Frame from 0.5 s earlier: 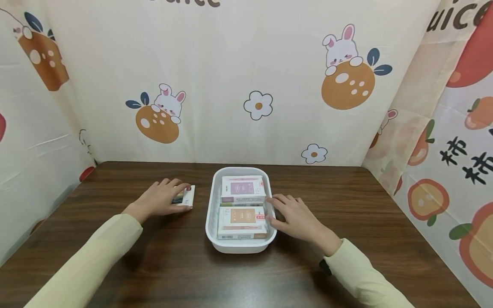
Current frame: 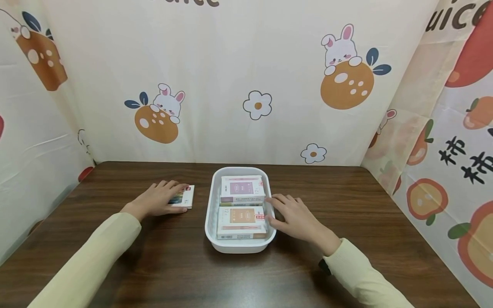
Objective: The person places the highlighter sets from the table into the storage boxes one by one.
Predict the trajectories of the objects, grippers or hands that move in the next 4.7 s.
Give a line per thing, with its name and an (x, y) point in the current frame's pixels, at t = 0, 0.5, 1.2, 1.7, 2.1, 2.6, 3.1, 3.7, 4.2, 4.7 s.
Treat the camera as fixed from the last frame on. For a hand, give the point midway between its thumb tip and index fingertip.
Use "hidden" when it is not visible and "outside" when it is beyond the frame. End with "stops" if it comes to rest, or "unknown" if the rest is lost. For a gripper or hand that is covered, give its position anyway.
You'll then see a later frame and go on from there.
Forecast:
white highlighter box with dark multicolor print: (181, 197) (181, 197) (181, 197) (184, 193) (186, 189) (191, 185) (202, 189) (218, 196) (231, 202) (242, 207)
left hand: (185, 199) (185, 199) (186, 199) (190, 195) (194, 190) (199, 187) (211, 192) (228, 200) (241, 206) (254, 212)

